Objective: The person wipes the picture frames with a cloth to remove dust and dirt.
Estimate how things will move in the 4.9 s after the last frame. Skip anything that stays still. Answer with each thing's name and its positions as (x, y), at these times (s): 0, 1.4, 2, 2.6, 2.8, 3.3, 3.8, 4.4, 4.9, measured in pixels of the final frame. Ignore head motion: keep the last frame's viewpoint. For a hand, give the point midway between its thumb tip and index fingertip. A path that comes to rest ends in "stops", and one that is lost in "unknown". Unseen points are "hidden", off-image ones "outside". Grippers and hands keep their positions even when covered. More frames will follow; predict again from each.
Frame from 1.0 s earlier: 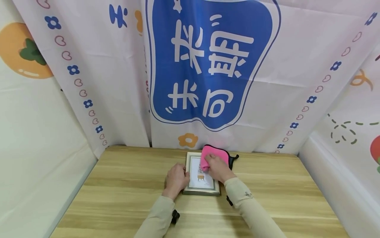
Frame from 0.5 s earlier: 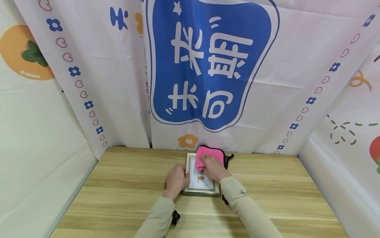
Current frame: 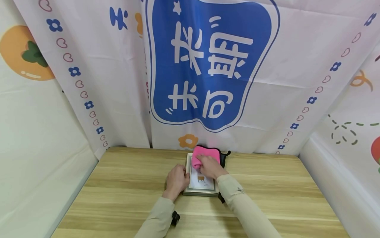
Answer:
pink cleaning cloth with black trim: (206, 158) (200, 156) (217, 156) (227, 147) (218, 148) (210, 158) (205, 157) (199, 162) (196, 163)
right hand: (194, 161) (193, 149) (215, 149) (226, 146) (215, 152) (198, 166) (195, 165) (189, 162) (189, 161)

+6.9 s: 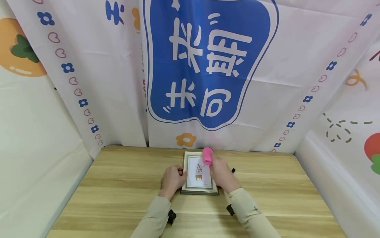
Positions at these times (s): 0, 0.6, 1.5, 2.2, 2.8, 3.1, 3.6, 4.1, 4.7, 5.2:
pink cleaning cloth with black trim: (208, 157) (201, 163) (192, 170) (209, 163) (219, 165) (213, 170) (206, 170) (199, 171) (194, 174) (202, 170)
right hand: (207, 159) (192, 170) (186, 168) (209, 158) (213, 161) (203, 173) (198, 176) (192, 178) (188, 174) (200, 165)

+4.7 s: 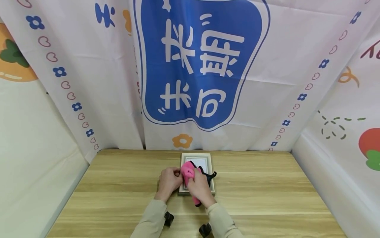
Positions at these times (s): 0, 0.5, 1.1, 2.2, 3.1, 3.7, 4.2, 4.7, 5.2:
pink cleaning cloth with black trim: (191, 175) (198, 172) (218, 153) (204, 156) (192, 162) (194, 163) (213, 151) (209, 162) (202, 163)
right hand: (185, 176) (196, 166) (216, 148) (193, 163) (184, 163) (189, 156) (211, 145) (200, 164) (193, 169)

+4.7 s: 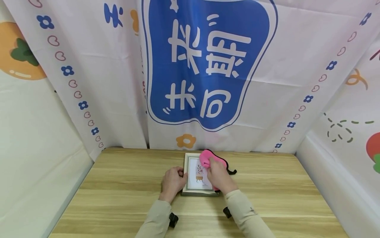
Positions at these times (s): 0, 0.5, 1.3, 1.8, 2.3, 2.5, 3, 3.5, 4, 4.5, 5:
pink cleaning cloth with black trim: (213, 163) (206, 164) (195, 168) (193, 170) (215, 162) (223, 160) (212, 170) (202, 172) (194, 173) (201, 172) (235, 171)
right hand: (203, 164) (197, 169) (185, 173) (190, 166) (214, 154) (222, 153) (203, 175) (193, 180) (188, 178) (205, 170) (240, 171)

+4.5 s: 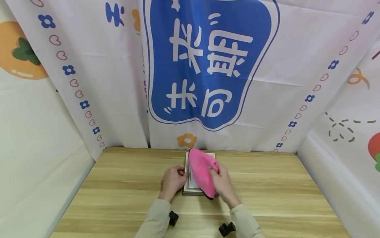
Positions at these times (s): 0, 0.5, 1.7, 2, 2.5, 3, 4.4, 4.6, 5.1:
pink cleaning cloth with black trim: (202, 172) (236, 170) (212, 192) (209, 192) (202, 191) (201, 188) (216, 192) (211, 192) (202, 192)
right hand: (206, 169) (241, 171) (200, 201) (196, 201) (190, 200) (205, 196) (205, 203) (200, 202) (192, 201)

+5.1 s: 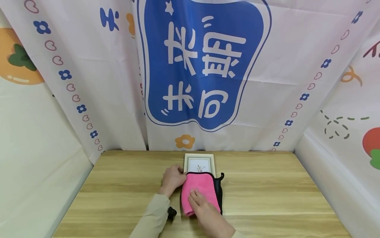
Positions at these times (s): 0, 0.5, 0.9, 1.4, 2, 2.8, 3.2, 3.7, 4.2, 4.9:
pink cleaning cloth with black trim: (200, 192) (197, 191) (217, 188) (231, 181) (215, 195) (203, 190) (196, 191) (197, 191) (233, 183) (225, 188)
gold picture frame with plant print: (200, 175) (199, 174) (199, 174) (200, 174) (200, 172) (201, 168) stops
left hand: (180, 174) (180, 173) (180, 171) (180, 170) (181, 170) (183, 166) stops
right hand: (190, 202) (185, 198) (218, 188) (229, 188) (204, 202) (192, 196) (185, 197) (194, 193) (231, 176) (214, 194)

